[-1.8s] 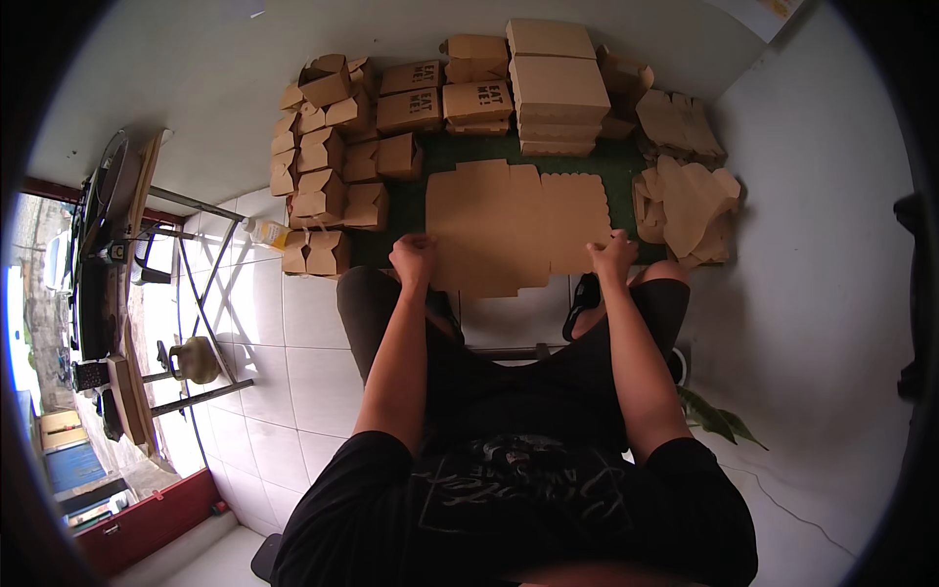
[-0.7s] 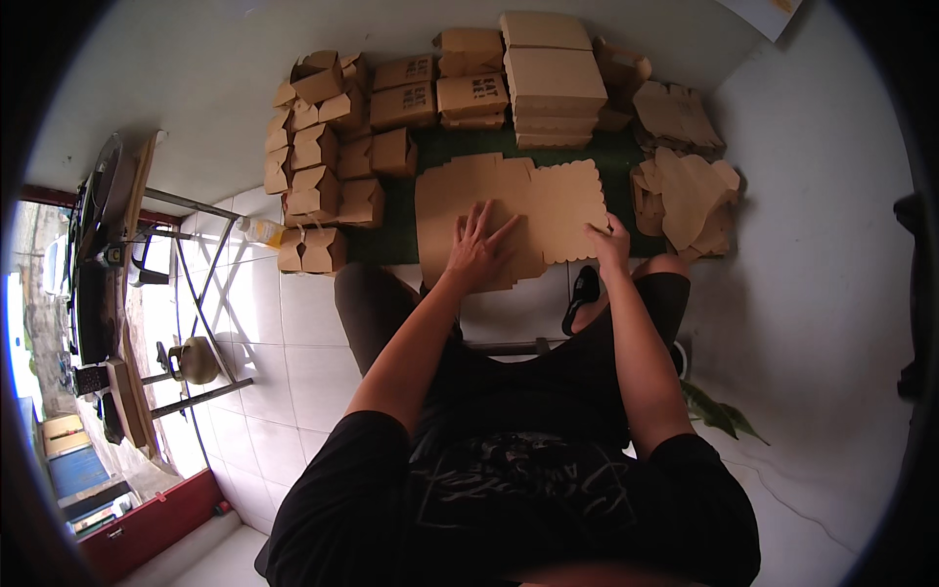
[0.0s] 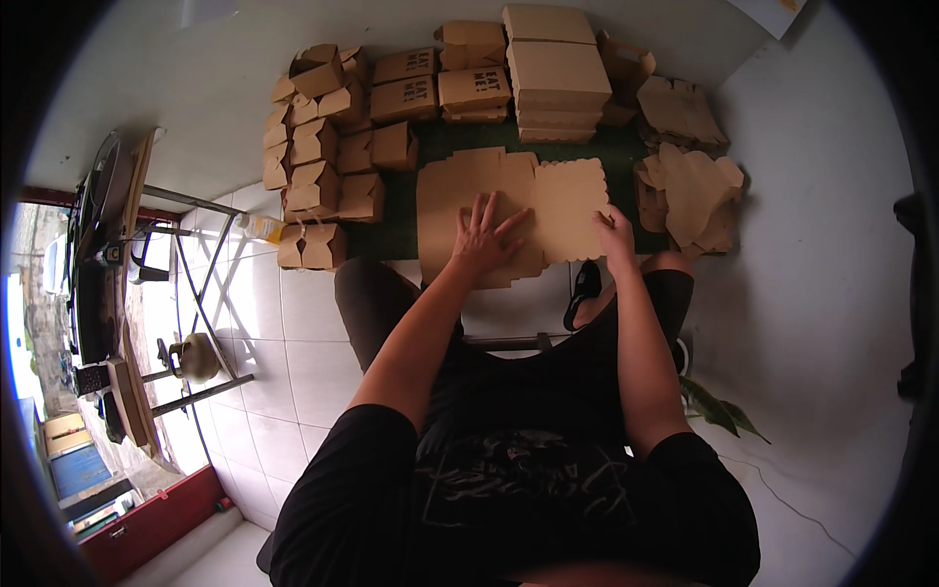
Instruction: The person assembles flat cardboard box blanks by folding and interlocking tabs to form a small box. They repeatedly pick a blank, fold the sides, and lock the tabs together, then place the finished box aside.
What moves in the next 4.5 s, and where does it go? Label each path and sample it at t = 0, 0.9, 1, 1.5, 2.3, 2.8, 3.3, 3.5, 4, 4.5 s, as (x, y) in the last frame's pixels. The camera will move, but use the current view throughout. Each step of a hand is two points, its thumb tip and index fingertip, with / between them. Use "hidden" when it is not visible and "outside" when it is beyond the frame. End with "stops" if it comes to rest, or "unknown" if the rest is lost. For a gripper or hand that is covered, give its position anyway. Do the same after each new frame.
right hand: (592, 209)/(593, 203) (609, 198)/(596, 202) (609, 193)/(593, 195) (593, 202)/(573, 195) (515, 225)/(519, 193) (506, 234)/(514, 203) (518, 209)/(527, 179) (522, 204)/(529, 174) (523, 240)/(531, 208) (526, 270)/(535, 241)

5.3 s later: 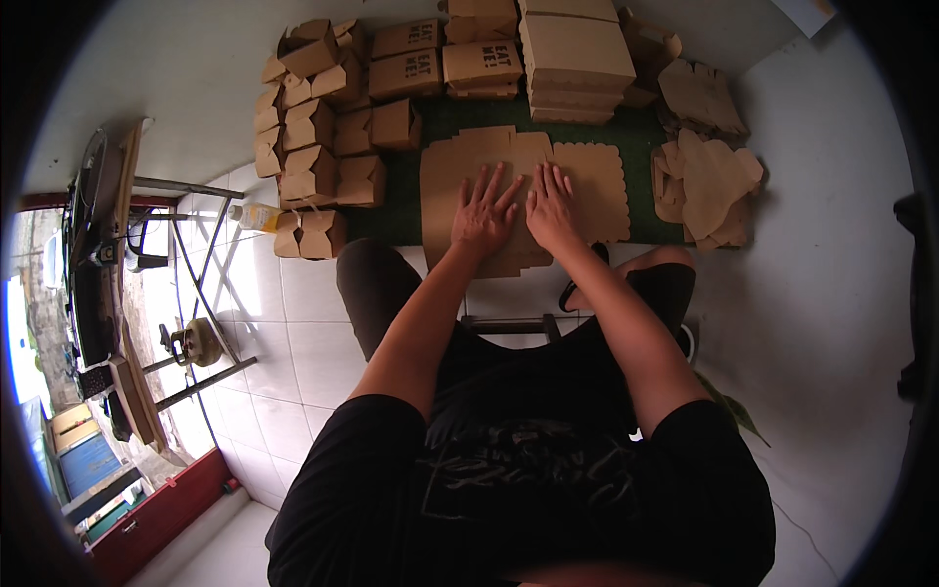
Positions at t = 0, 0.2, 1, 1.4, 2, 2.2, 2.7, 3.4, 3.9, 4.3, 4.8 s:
flat brown cardboard box blank with scalloped lid: (505, 201) (504, 200) (504, 201) (509, 202) (526, 198) (525, 199) (524, 200) (516, 208) stops
left hand: (515, 207)/(520, 176) (515, 206)/(522, 175) (461, 196)/(462, 163) (501, 191)/(495, 163) (529, 240)/(537, 203) (525, 242)/(533, 206) (512, 244)/(527, 214) (509, 214)/(518, 195) (547, 191)/(543, 157) (536, 194)/(532, 159) (505, 229)/(495, 180)
right hand: (530, 192)/(541, 166) (534, 227)/(545, 198) (526, 245)/(536, 206) (506, 252)/(527, 197) (614, 208)/(633, 188) (609, 195)/(628, 161) (583, 181)/(590, 145) (566, 182)/(562, 156) (566, 183)/(555, 157) (576, 183)/(583, 153) (592, 197)/(605, 192)

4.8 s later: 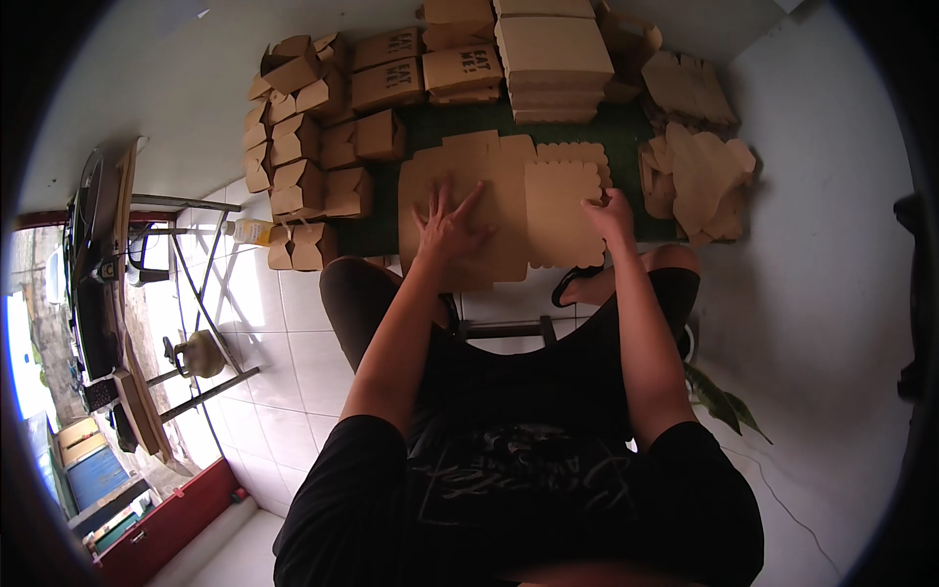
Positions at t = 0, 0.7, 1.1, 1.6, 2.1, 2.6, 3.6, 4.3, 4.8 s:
flat brown cardboard box blank with scalloped lid: (500, 214) (512, 204) (515, 202) (518, 202) (516, 202) (501, 203) (478, 209) stops
left hand: (494, 233)/(482, 185) (509, 226)/(504, 191) (510, 225)/(507, 189) unknown
right hand: (581, 197)/(595, 191) (614, 169)/(594, 172) (620, 214)/(596, 209) (564, 222)/(572, 208) (551, 221)/(561, 215) (524, 234)/(528, 199) (490, 261)/(489, 209) (488, 267)/(489, 222) (496, 194)/(505, 164)

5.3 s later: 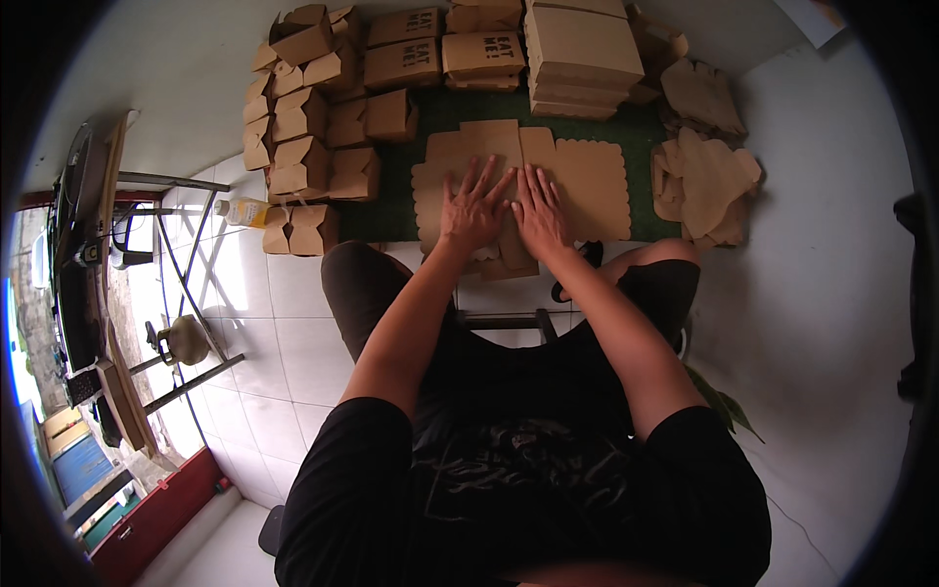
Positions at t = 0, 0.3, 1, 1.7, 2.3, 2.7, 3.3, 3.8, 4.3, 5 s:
right hand: (515, 203)/(523, 169) (522, 253)/(526, 220) (510, 217)/(517, 187) (523, 253)/(526, 223) (523, 251)/(525, 219) (504, 265)/(512, 221) (504, 260)/(514, 216) (520, 254)/(509, 215) (510, 258)/(506, 212) (514, 250)/(506, 214)

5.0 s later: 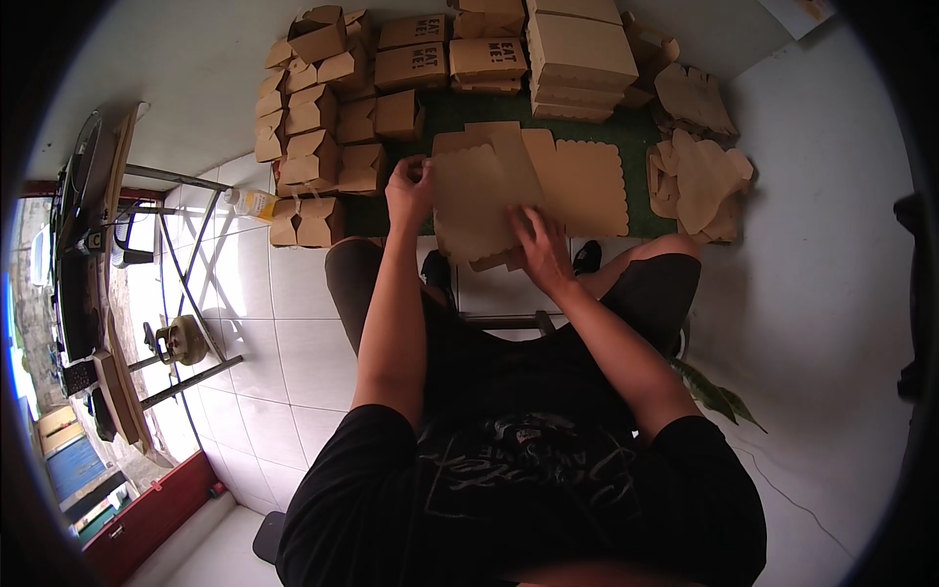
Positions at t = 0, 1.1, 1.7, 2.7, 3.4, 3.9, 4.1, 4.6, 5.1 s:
flat brown cardboard box blank with scalloped lid: (491, 197) (519, 194) stops
left hand: (428, 164)/(421, 156) (474, 192)/(465, 154) (518, 204)/(519, 169) (515, 210)/(510, 166) (521, 203)/(528, 160) stops
right hand: (516, 246)/(508, 211) (566, 227)/(571, 239) (527, 175)/(534, 142) (530, 165)/(528, 133) (551, 186)/(538, 171) (540, 188)/(537, 157) (551, 189)/(555, 159) (554, 188)/(553, 163) (563, 188)/(556, 162)

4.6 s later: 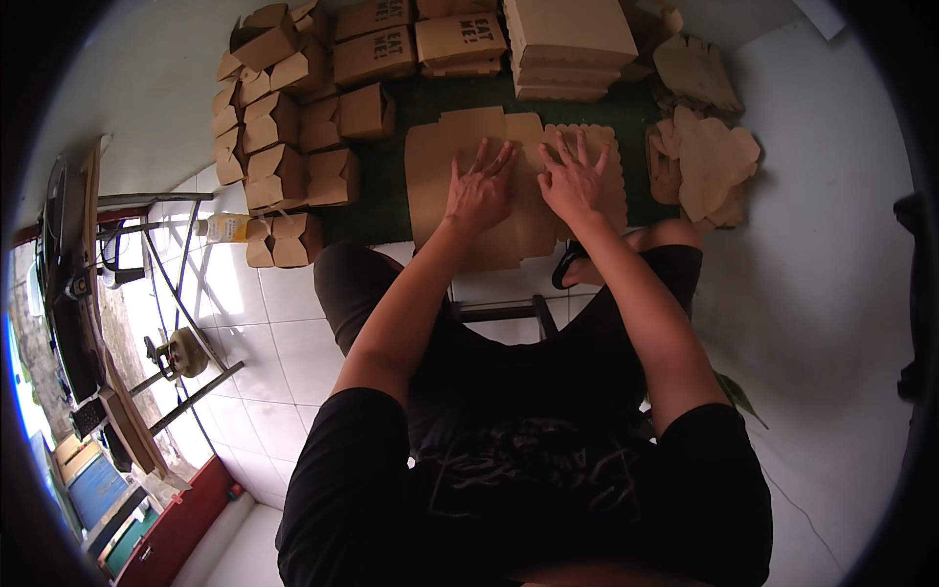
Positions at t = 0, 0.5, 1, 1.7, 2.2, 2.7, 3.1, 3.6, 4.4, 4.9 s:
left hand: (510, 192)/(514, 152) (510, 191)/(514, 152) (508, 191)/(516, 169) (510, 192)/(517, 156) (512, 191)/(509, 140) (510, 197)/(502, 148) (522, 242)/(528, 216) (521, 225)/(521, 199) (521, 221)/(520, 205) (517, 224)/(515, 208)
right hand: (545, 175)/(543, 147) (555, 174)/(545, 145) (561, 172)/(545, 145) (564, 176)/(546, 145) (549, 215)/(541, 168) (547, 252)/(530, 219) (553, 232)/(549, 220) (541, 219)/(551, 210) (540, 217)/(543, 178) (542, 220)/(528, 189)

